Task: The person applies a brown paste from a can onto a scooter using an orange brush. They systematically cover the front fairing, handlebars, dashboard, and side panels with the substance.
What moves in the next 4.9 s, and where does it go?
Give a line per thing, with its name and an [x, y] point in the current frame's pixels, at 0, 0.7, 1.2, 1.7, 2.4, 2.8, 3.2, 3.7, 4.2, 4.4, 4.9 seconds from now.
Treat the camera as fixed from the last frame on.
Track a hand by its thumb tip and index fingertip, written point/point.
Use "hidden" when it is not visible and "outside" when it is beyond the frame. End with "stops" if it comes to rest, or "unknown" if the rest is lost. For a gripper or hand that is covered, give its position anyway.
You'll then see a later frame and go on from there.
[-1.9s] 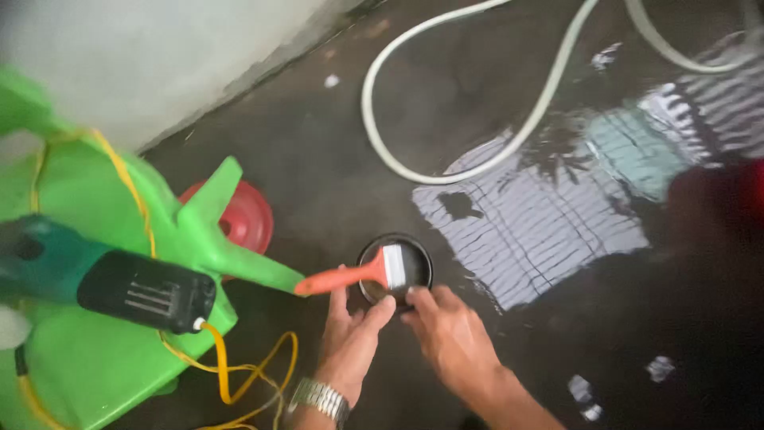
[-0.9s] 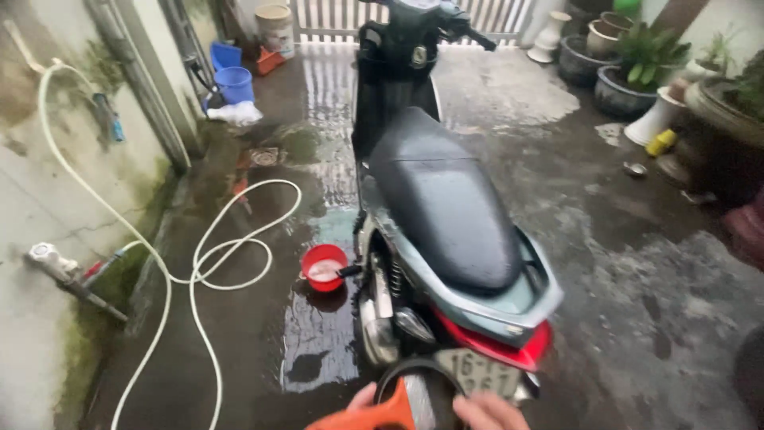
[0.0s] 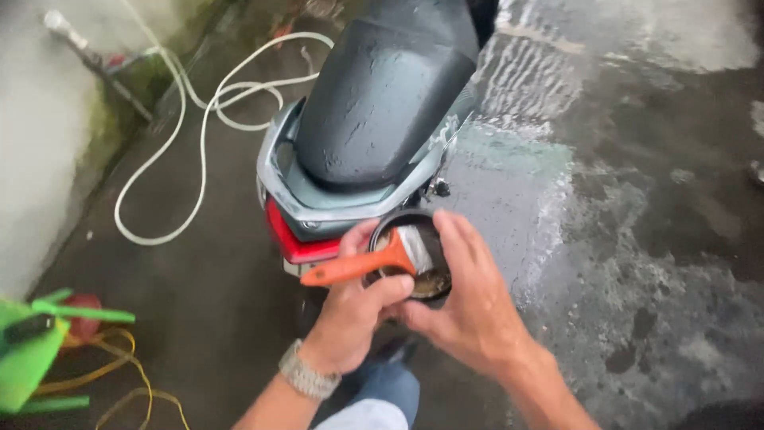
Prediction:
red can of brown paste: [412, 258] [511, 91] outside outside outside outside outside outside outside outside outside
orange-handled paintbrush: [368, 262] [485, 110] outside outside outside outside outside outside outside outside outside
left hand: [408, 282]/[381, 225] [523, 114]/[470, 85] outside outside outside outside outside outside outside outside outside
right hand: [407, 306]/[438, 215] [522, 132]/[513, 60] outside outside outside outside outside outside outside outside outside

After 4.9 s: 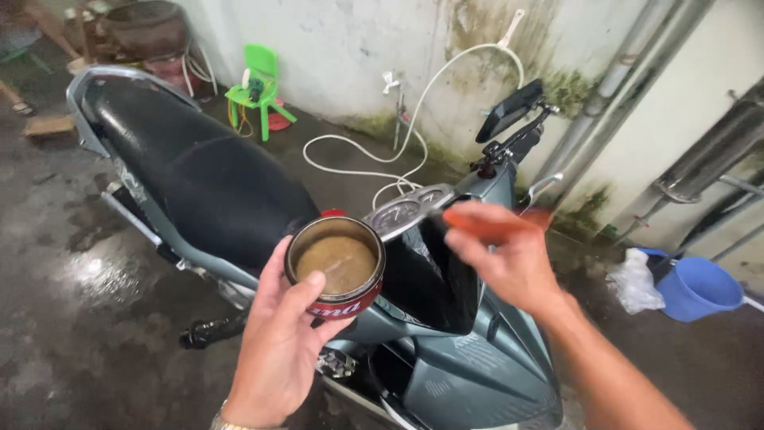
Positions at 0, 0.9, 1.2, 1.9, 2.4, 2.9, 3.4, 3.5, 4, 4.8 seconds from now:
red can of brown paste: [337, 266] [365, 327] [355, 323] [366, 316] [351, 368] [340, 403] [317, 395] [319, 384] [363, 339] [428, 333]
orange-handled paintbrush: [487, 223] [523, 214] [523, 191] [517, 208] [425, 262] [304, 232] [309, 210] [349, 174] [430, 133] [517, 212]
left hand: [317, 279]/[295, 239] [343, 331]/[345, 290] [337, 340]/[336, 304] [353, 342]/[342, 325] [339, 399]/[319, 389] outside/[311, 395] [305, 425]/[290, 394] [304, 415]/[291, 391] [350, 368]/[311, 343] [409, 354]/[395, 345]
right hand: [462, 230]/[463, 206] [501, 221]/[492, 204] [490, 219]/[481, 200] [501, 231]/[490, 212] [429, 268]/[408, 257] [314, 274]/[308, 268] [317, 253]/[335, 239] [352, 217]/[364, 207] [427, 180]/[430, 185] [501, 225]/[488, 211]

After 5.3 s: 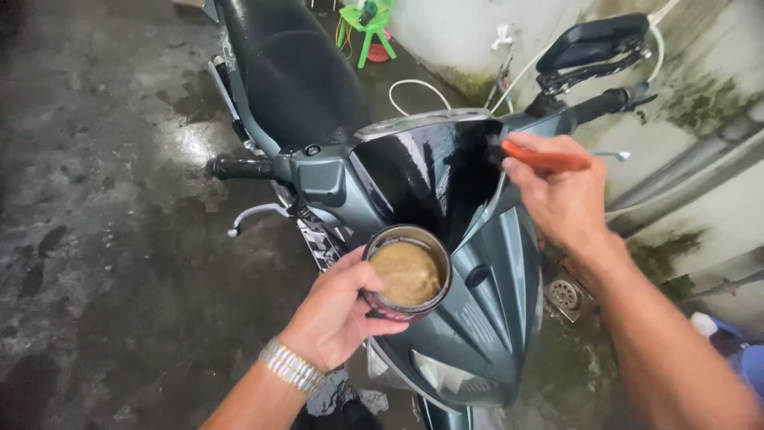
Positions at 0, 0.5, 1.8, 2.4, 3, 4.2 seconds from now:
red can of brown paste: [405, 272] [364, 291] [368, 293] [383, 307] [397, 347] [481, 346]
orange-handled paintbrush: [537, 156] [392, 178] [480, 167] [518, 219] [527, 251] [540, 211]
left hand: [384, 286]/[385, 251] [342, 310]/[345, 281] [352, 313]/[353, 284] [366, 330]/[366, 299] [389, 375]/[369, 329] [493, 374]/[455, 348]
right hand: [498, 179]/[494, 167] [389, 194]/[387, 182] [452, 202]/[436, 171] [493, 220]/[491, 209] [479, 271]/[476, 254] [522, 244]/[509, 235]

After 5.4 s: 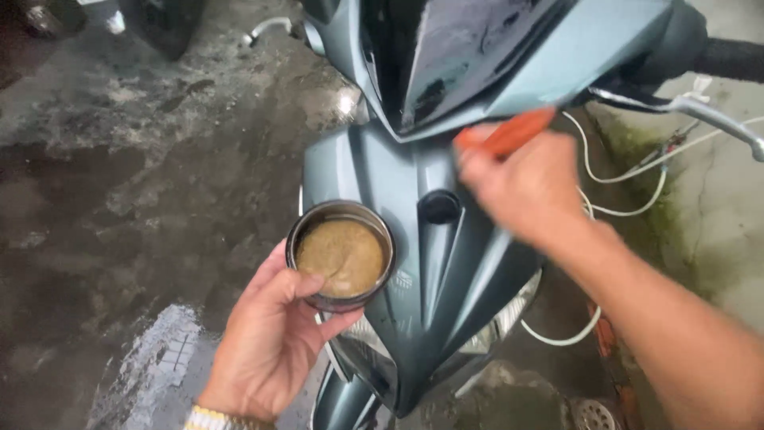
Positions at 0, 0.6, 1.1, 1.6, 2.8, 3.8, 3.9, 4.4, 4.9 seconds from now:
red can of brown paste: [340, 256] [248, 279] [317, 272] [368, 261] [398, 301] [407, 271] [395, 282] [363, 296] [401, 321]
orange-handled paintbrush: [499, 137] [358, 274] [467, 267] [543, 201] [559, 234] [530, 333] [565, 232] [593, 206] [567, 283]
left hand: [323, 287]/[319, 244] [225, 314]/[232, 264] [293, 303]/[294, 259] [354, 283]/[355, 235] [409, 312]/[401, 250] [395, 302]/[377, 237] [392, 307]/[373, 239] [370, 324]/[352, 251] [400, 342]/[378, 267]
right hand: [468, 173]/[449, 162] [360, 266]/[348, 272] [457, 253]/[444, 231] [554, 172]/[548, 140] [583, 241]/[575, 213] [535, 274]/[522, 241] [547, 235]/[533, 206] [539, 252]/[526, 224] [531, 309]/[518, 278]

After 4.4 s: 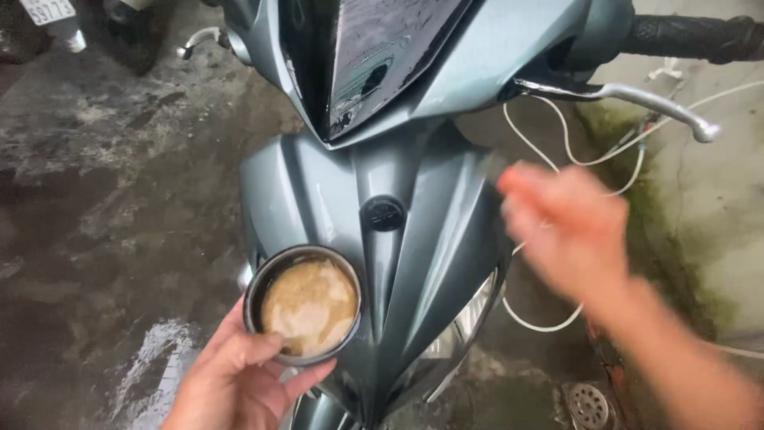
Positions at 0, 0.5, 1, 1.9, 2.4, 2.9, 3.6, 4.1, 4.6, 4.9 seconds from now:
red can of brown paste: [303, 306] [347, 329] [335, 384] [343, 411] [319, 412] [236, 376] [169, 422] [220, 422] [316, 395] [358, 389]
orange-handled paintbrush: [537, 193] [517, 275] [460, 404] [512, 403] [397, 380] [258, 207] [273, 294] [384, 296] [470, 250] [556, 176]
left hand: [305, 336]/[295, 259] [340, 353]/[325, 272] [309, 426]/[299, 347] outside/[308, 382] outside/[282, 370] [207, 420]/[203, 358] outside/[147, 400] outside/[192, 398] outside/[282, 363] [349, 428]/[321, 357]
right hand: [486, 246]/[473, 216] [482, 305]/[470, 273] [443, 406]/[432, 369] [445, 401]/[448, 359] [328, 397]/[329, 368] [255, 217]/[267, 225] [245, 310]/[273, 300] [374, 302]/[363, 286] [469, 240]/[457, 230] [519, 190]/[507, 179]

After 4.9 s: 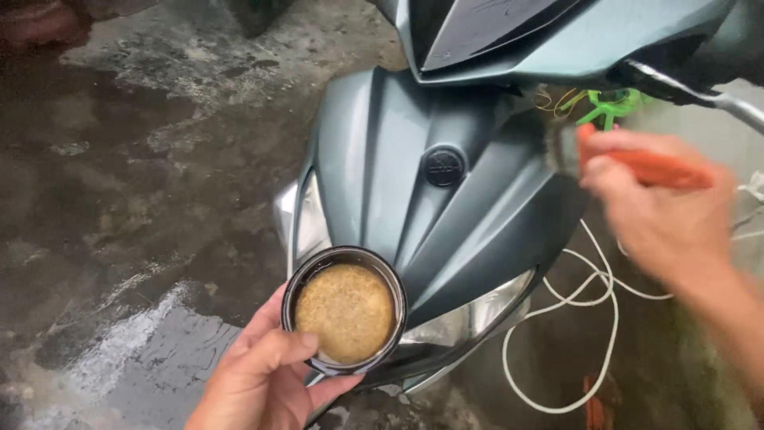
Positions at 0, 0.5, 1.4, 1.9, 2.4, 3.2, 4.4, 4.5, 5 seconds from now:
red can of brown paste: [344, 311] [372, 345] [370, 364] [365, 336] [255, 304] [202, 333] [242, 376] [232, 386] [243, 426]
orange-handled paintbrush: [627, 160] [528, 345] [513, 395] [539, 239] [390, 69] [298, 250] [325, 362] [320, 385] [277, 402]
left hand: [323, 336]/[318, 270] [357, 377]/[340, 306] [359, 406]/[337, 334] [349, 381]/[326, 312] [225, 344]/[214, 287] [167, 363]/[179, 312] [220, 373]/[224, 350] [209, 391]/[214, 370] [222, 426]/[226, 419]
right hand: [580, 168]/[572, 153] [539, 298]/[528, 285] [530, 341]/[518, 326] [514, 252]/[498, 237] [353, 136]/[341, 130] [281, 260]/[296, 267] [302, 387]/[302, 375] [288, 403]/[288, 391] [274, 400]/[274, 387]

